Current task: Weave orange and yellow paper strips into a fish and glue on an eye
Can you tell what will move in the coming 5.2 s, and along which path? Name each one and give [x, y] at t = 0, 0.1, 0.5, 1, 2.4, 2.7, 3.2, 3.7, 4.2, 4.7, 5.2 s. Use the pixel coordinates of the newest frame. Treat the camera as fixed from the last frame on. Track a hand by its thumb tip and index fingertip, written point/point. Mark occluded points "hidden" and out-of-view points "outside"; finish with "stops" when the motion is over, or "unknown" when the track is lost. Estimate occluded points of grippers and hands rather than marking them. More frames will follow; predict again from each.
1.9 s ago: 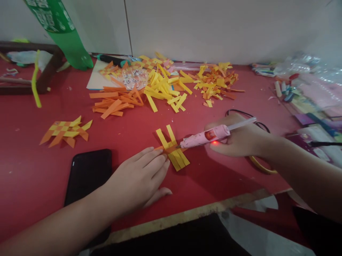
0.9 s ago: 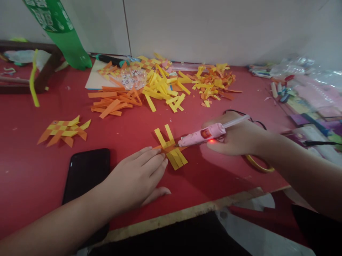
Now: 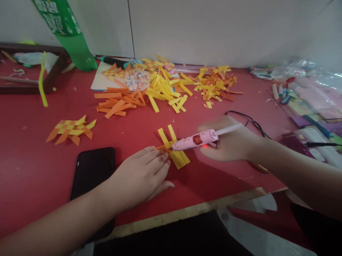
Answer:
pink hot glue gun: [196, 140] [195, 139] [194, 139] hidden [208, 122] stops
woven orange and yellow paper strips: [172, 149] [172, 149] [172, 149] [172, 149] [173, 152] [172, 154] [172, 155] [171, 155] [171, 156] [168, 158] [168, 160]
left hand: [174, 181]/[169, 164] [173, 179]/[169, 164] [174, 180]/[169, 164] [172, 180]/[169, 164] [158, 160]/[168, 151] [158, 158]/[169, 149] [159, 160]/[170, 146] [159, 161]/[169, 146] [157, 158]/[170, 145] [150, 140]/[159, 136] [160, 154]/[157, 153]

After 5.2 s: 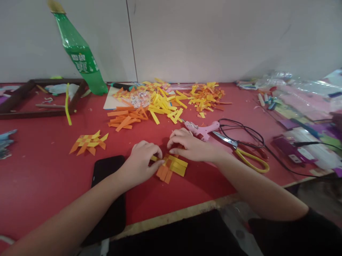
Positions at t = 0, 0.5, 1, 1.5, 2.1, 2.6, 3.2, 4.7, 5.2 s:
woven orange and yellow paper strips: [170, 164] [163, 143] [169, 147] [164, 143] [166, 145] [166, 143] [167, 145] [166, 146] [164, 151]
left hand: [163, 160]/[160, 159] [157, 141]/[150, 141] [160, 152]/[157, 139] [167, 152]/[158, 144] [167, 154]/[158, 147] [167, 149]/[157, 141] [167, 151]/[156, 144] [163, 146]/[155, 140] [162, 149]/[159, 139]
right hand: [171, 150]/[170, 149] [171, 139]/[170, 136] [172, 144]/[173, 137] [173, 152]/[175, 140] [172, 146]/[175, 145] [172, 143]/[178, 142] [174, 140]/[182, 142] [172, 148]/[178, 134] [175, 139]/[175, 135]

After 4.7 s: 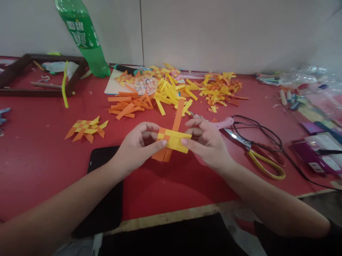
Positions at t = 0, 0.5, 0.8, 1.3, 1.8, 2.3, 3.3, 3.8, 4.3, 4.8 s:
woven orange and yellow paper strips: [171, 140] [168, 146] [170, 151] [169, 148] [169, 147] [171, 149] [167, 145] [170, 147] [170, 148] [171, 149]
left hand: [168, 141]/[160, 132] [167, 143]/[163, 132] [166, 148]/[168, 140] [168, 144]/[165, 132] [170, 144]/[161, 124] [169, 143]/[165, 127] [167, 144]/[159, 124] [171, 150]/[162, 128] stops
right hand: [179, 143]/[186, 128] [183, 133]/[183, 129] [215, 126]/[178, 143] [184, 147]/[177, 146] [180, 150]/[177, 146] [177, 152]/[181, 148] [181, 153]/[177, 139] [182, 147]/[182, 146] [177, 150]/[182, 145] [176, 155]/[179, 142]

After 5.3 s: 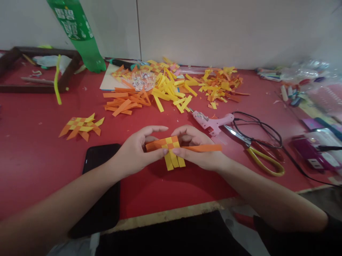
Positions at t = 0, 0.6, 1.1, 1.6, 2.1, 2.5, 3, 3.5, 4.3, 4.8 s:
woven orange and yellow paper strips: [171, 149] [173, 152] [174, 155] [171, 150] [170, 149] [169, 150] [171, 150] [173, 140] [170, 137] [171, 142]
left hand: [170, 150]/[166, 130] [171, 152]/[168, 133] [174, 158]/[170, 135] [173, 150]/[168, 132] [172, 150]/[167, 132] [172, 145]/[171, 138] [170, 145]/[167, 138] [171, 144]/[167, 133] [167, 136]/[162, 139] [169, 144]/[163, 144]
right hand: [172, 152]/[173, 138] [172, 154]/[170, 138] [170, 153]/[171, 141] [170, 152]/[172, 135] [175, 144]/[174, 140] [180, 142]/[174, 144] [179, 152]/[172, 147] [176, 144]/[182, 127] [183, 136]/[190, 124] [175, 144]/[180, 129]

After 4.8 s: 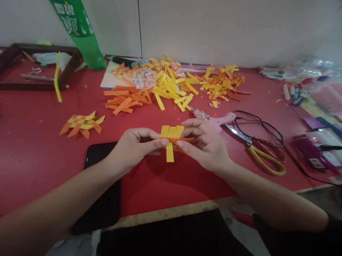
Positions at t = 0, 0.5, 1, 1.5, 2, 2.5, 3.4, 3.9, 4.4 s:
woven orange and yellow paper strips: [173, 140] [175, 147] [172, 144] [172, 147] [173, 154] [173, 152] [172, 151] [173, 144] [173, 142]
left hand: [171, 142]/[164, 142] [173, 147]/[166, 132] [173, 149]/[164, 127] [170, 148]/[160, 137] [169, 153]/[166, 147] [167, 152]/[163, 141] [166, 157]/[168, 157] [170, 159]/[171, 156] [168, 161]/[168, 156]
right hand: [177, 142]/[181, 127] [174, 148]/[176, 127] [172, 147]/[175, 125] [173, 145]/[176, 123] [173, 147]/[180, 143] [181, 137]/[170, 140] [206, 123]/[191, 119] [224, 124]/[209, 118] unknown

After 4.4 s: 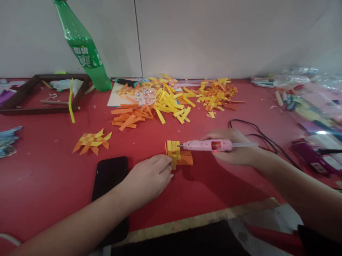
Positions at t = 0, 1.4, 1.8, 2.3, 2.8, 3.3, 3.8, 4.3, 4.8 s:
pink hot glue gun: hidden [205, 135] [205, 135] [205, 135] [205, 135] [203, 137] [201, 142] [198, 149] [196, 146]
left hand: [171, 173]/[172, 167] [172, 179]/[179, 173] [173, 178]/[179, 172] [179, 188]/[176, 161] [179, 196]/[175, 166] [179, 195]/[175, 167] [179, 194]/[175, 166] [178, 192]/[174, 168] [178, 191]/[174, 168]

